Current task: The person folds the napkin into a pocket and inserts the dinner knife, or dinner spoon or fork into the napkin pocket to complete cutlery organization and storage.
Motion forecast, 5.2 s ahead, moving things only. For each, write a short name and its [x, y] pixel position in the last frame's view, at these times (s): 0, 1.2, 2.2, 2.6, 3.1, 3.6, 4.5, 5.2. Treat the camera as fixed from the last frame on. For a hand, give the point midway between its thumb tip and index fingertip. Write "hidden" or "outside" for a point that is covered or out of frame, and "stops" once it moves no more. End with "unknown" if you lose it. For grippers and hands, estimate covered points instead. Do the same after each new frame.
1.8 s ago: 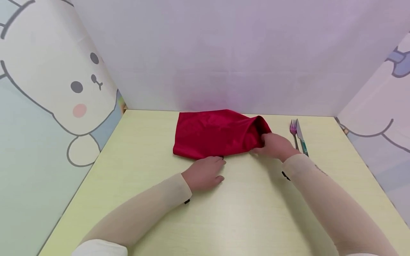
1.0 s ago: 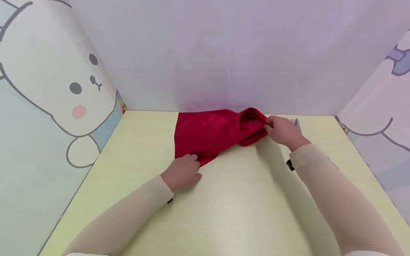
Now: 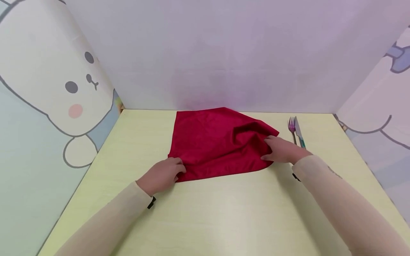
red satin napkin: [220, 144] [218, 155] [220, 164] [220, 166] stops
left hand: [179, 180] [179, 175] [176, 178] [174, 180] [170, 175] unknown
right hand: [264, 153] [262, 176] [269, 170] [265, 181] [265, 184] [265, 148] [253, 130] [245, 143]

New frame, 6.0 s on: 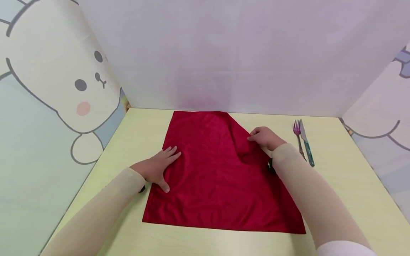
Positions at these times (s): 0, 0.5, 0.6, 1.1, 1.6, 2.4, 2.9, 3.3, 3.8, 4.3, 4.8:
right hand: [251, 139] [256, 130] [258, 130] [267, 125] [260, 140] [260, 169] [261, 168] unknown

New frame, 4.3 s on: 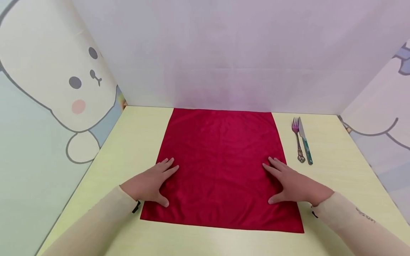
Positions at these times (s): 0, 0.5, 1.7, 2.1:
left hand: [172, 187] [170, 150] [171, 117] [172, 117]
right hand: [267, 185] [268, 154] [274, 120] [273, 123]

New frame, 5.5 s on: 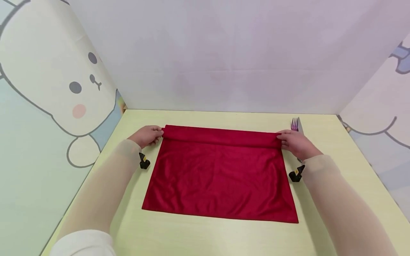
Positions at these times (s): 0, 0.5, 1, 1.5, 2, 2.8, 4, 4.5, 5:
left hand: [161, 134] [164, 136] [164, 138] [165, 140] [162, 148] [163, 155] [154, 178] [155, 177] [156, 175]
right hand: [279, 135] [280, 146] [279, 150] [278, 148] [283, 151] [283, 159] [286, 178] stops

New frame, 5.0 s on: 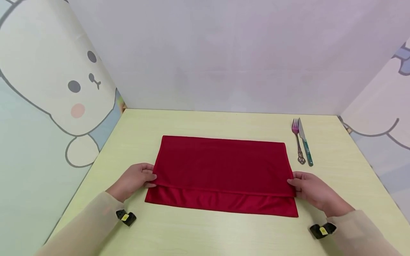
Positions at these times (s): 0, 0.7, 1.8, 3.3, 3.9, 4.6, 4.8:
left hand: [155, 175] [151, 178] [153, 182] [150, 186] [149, 187] stops
right hand: [287, 182] [291, 182] [291, 193] stops

